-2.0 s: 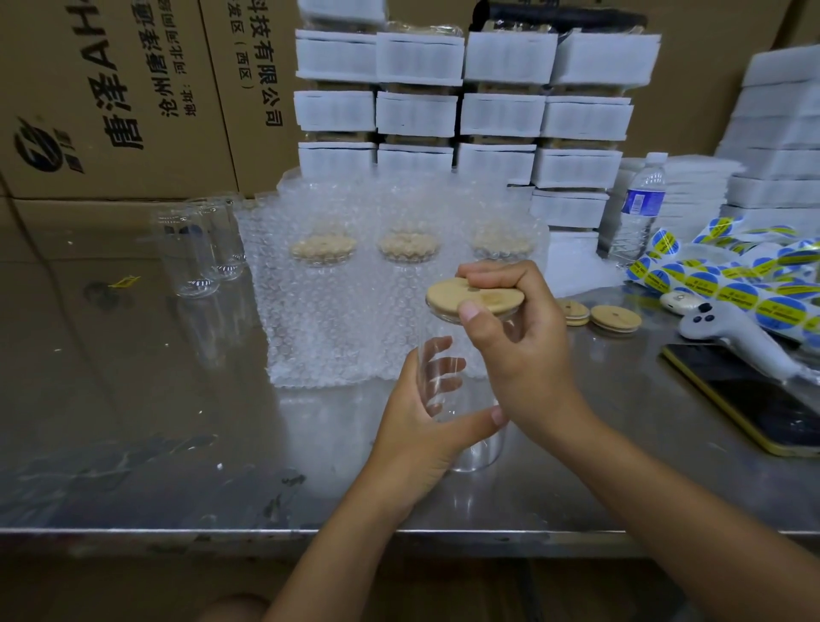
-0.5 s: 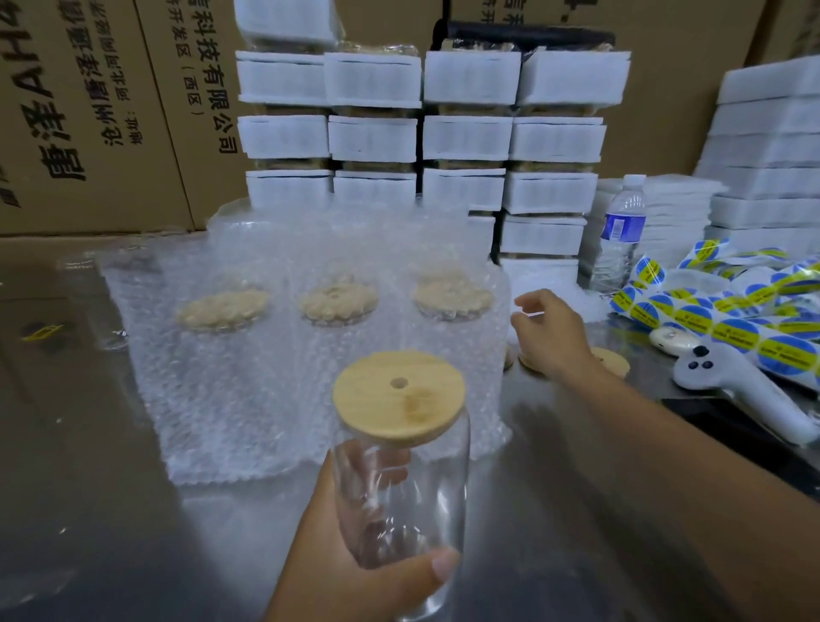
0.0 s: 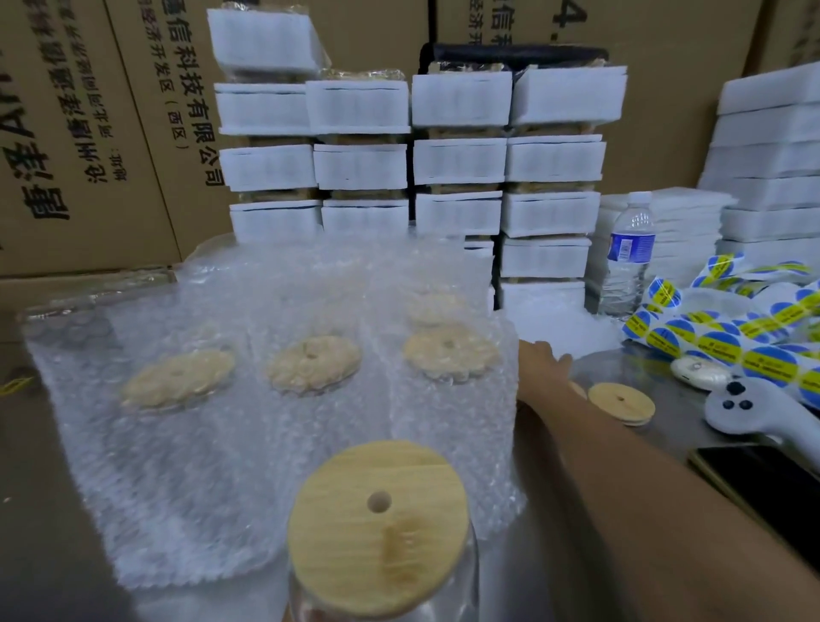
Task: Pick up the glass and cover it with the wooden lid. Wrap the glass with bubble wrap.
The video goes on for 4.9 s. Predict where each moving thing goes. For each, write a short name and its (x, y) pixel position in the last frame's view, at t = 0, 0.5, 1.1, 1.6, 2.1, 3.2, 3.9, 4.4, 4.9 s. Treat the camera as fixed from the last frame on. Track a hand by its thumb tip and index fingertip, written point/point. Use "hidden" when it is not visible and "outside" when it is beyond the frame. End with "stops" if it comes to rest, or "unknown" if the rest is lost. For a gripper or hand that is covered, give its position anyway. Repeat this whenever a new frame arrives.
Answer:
clear drinking glass: hidden hidden outside outside (119, 613) outside outside (817, 582) (771, 597)
round wooden lid: hidden hidden (376, 470) (359, 470) (31, 412) (219, 398) (799, 436) outside outside
bubble wrap bag: (564, 327) (572, 326) (601, 322) hidden outside outside outside outside hidden

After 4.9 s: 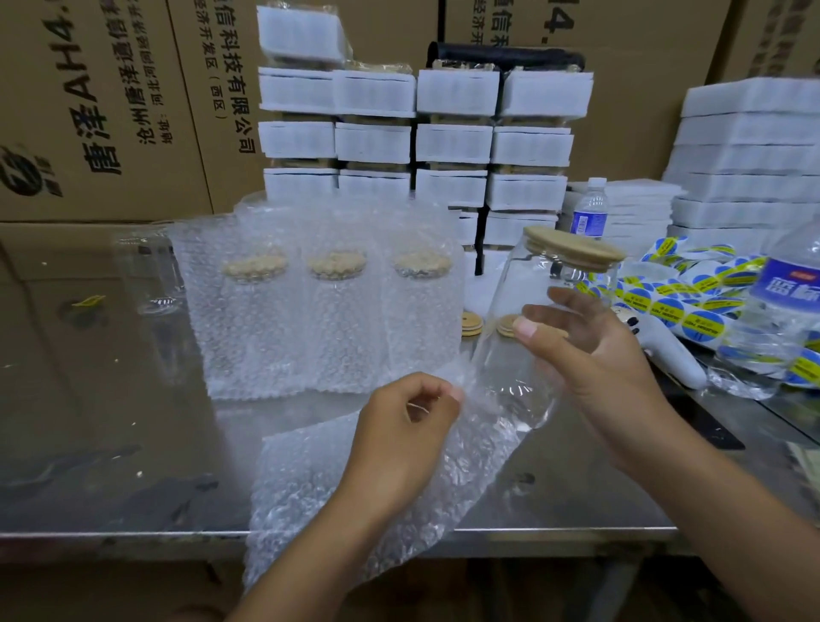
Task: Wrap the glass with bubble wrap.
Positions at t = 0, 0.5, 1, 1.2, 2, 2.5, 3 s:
clear drinking glass: (538, 340) (506, 338) (468, 344) (447, 356) (361, 351) (358, 358) (355, 381)
round wooden lid: (573, 246) (553, 244) (494, 257) (460, 259) (345, 257) (348, 265) (362, 302)
bubble wrap bag: (372, 475) (334, 457) (352, 420) (367, 414) (352, 379) (334, 358) (319, 360)
left hand: (457, 383)/(462, 400) (489, 414)/(438, 343) (495, 404)/(404, 294) (501, 437)/(405, 298) (393, 300)/(359, 272) (372, 270)/(363, 245) (332, 260)/(321, 235)
right hand: (525, 333)/(533, 284) (487, 318)/(507, 296) (427, 330)/(463, 301) (423, 329)/(451, 297) (382, 369)/(438, 270) (335, 330)/(402, 249) unknown

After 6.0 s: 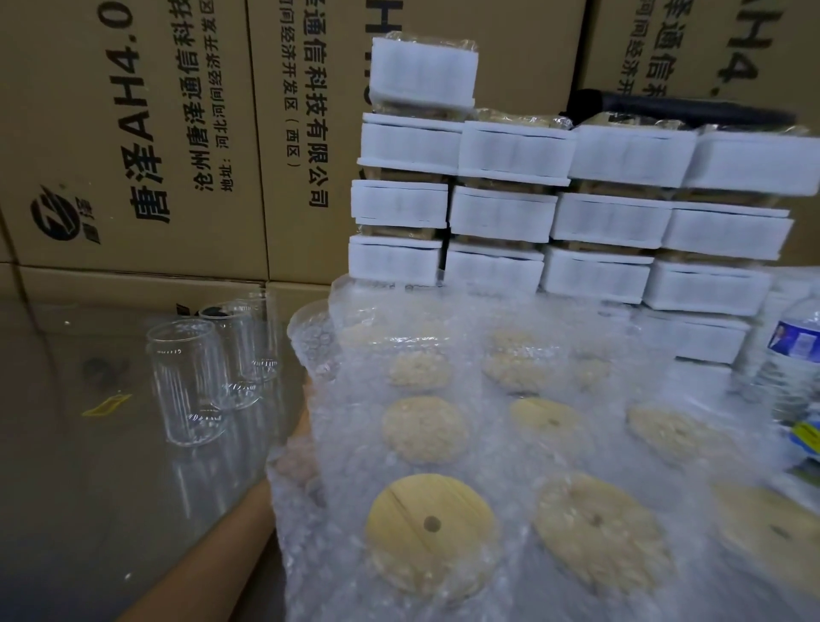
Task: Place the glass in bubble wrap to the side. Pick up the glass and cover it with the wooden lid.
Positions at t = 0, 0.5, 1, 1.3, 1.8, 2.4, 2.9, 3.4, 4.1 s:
clear drinking glass: (187, 382) (187, 382) (187, 382) (187, 382) hidden hidden hidden hidden outside

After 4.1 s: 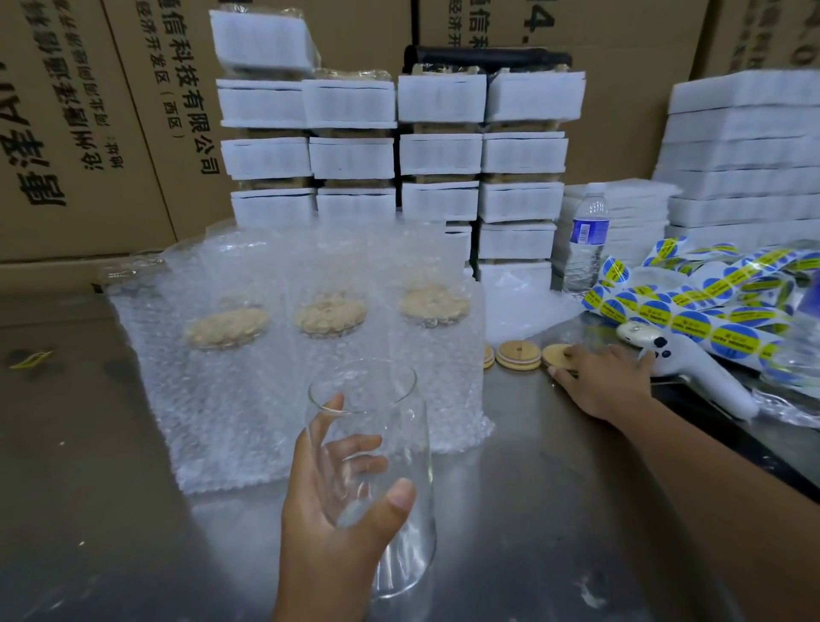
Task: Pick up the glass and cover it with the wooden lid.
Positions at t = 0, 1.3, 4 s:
round wooden lid: (564, 357) (375, 374) hidden
right hand: (552, 364)/(569, 348) (344, 406)/(335, 364) unknown

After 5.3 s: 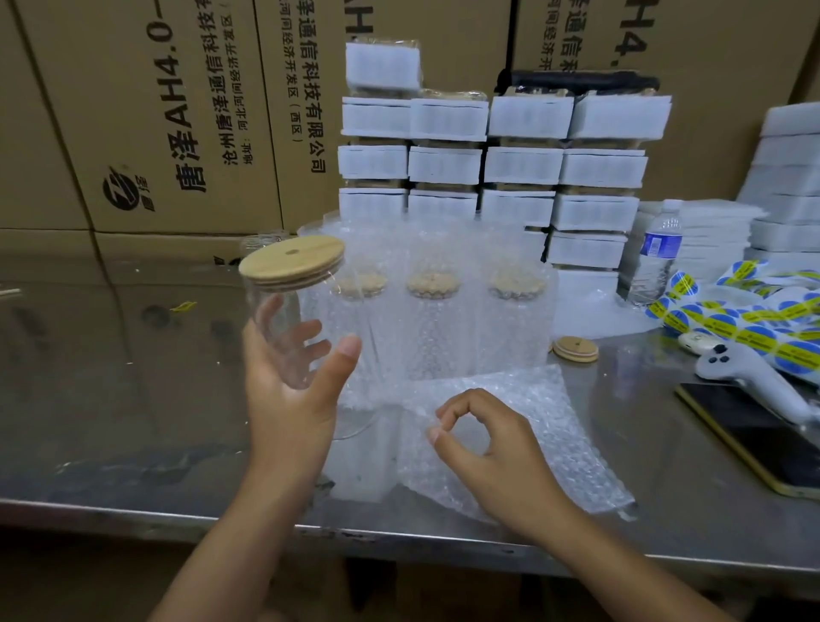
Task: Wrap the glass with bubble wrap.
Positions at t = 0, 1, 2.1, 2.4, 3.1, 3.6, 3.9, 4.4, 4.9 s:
clear drinking glass: (314, 353) (416, 344) (498, 387) (503, 383) (584, 246) (581, 314) (583, 326) (576, 314) (517, 321)
round wooden lid: (292, 259) (413, 268) (513, 311) (520, 307) (659, 119) (663, 244) (656, 262) (649, 240) (573, 251)
bubble wrap bag: (525, 436) (525, 436) (515, 474) (526, 471) (437, 412) (469, 410) (454, 396) (450, 401) (408, 379)
left hand: (352, 342)/(288, 287) (453, 360)/(394, 289) (421, 421)/(436, 454) (428, 439)/(435, 462) (397, 321)/(386, 340) (493, 376)/(500, 389) (472, 341)/(478, 360) (546, 442)/(515, 317) (522, 386)/(469, 270)
right hand: (426, 429)/(440, 436) (390, 431)/(440, 308) (453, 412)/(499, 342) (450, 409)/(504, 340) (547, 287)/(557, 218) (545, 317)/(576, 285) (531, 338)/(572, 300) (532, 315)/(584, 285) (512, 325)/(520, 294)

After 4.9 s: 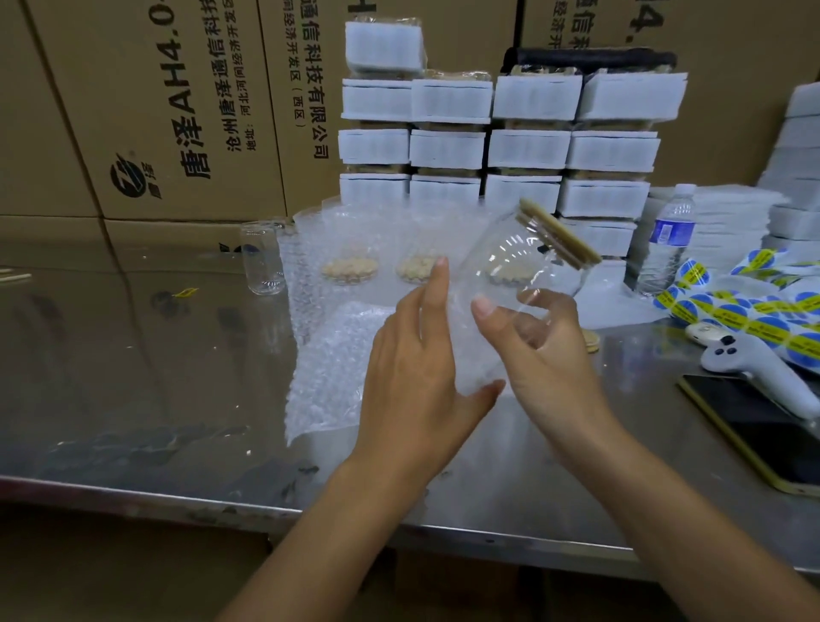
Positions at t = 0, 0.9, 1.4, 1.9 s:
clear drinking glass: (500, 308) (410, 321) (430, 364) (445, 389)
round wooden lid: (559, 233) (398, 222) (443, 282) (457, 309)
bubble wrap bag: (384, 365) (402, 363) (412, 356) (428, 365)
left hand: (507, 376)/(449, 254) (432, 268)/(411, 249) (411, 235)/(393, 246) (403, 404)/(393, 332)
right hand: (487, 311)/(506, 280) (412, 342)/(484, 246) (402, 314)/(445, 262) (415, 337)/(479, 278)

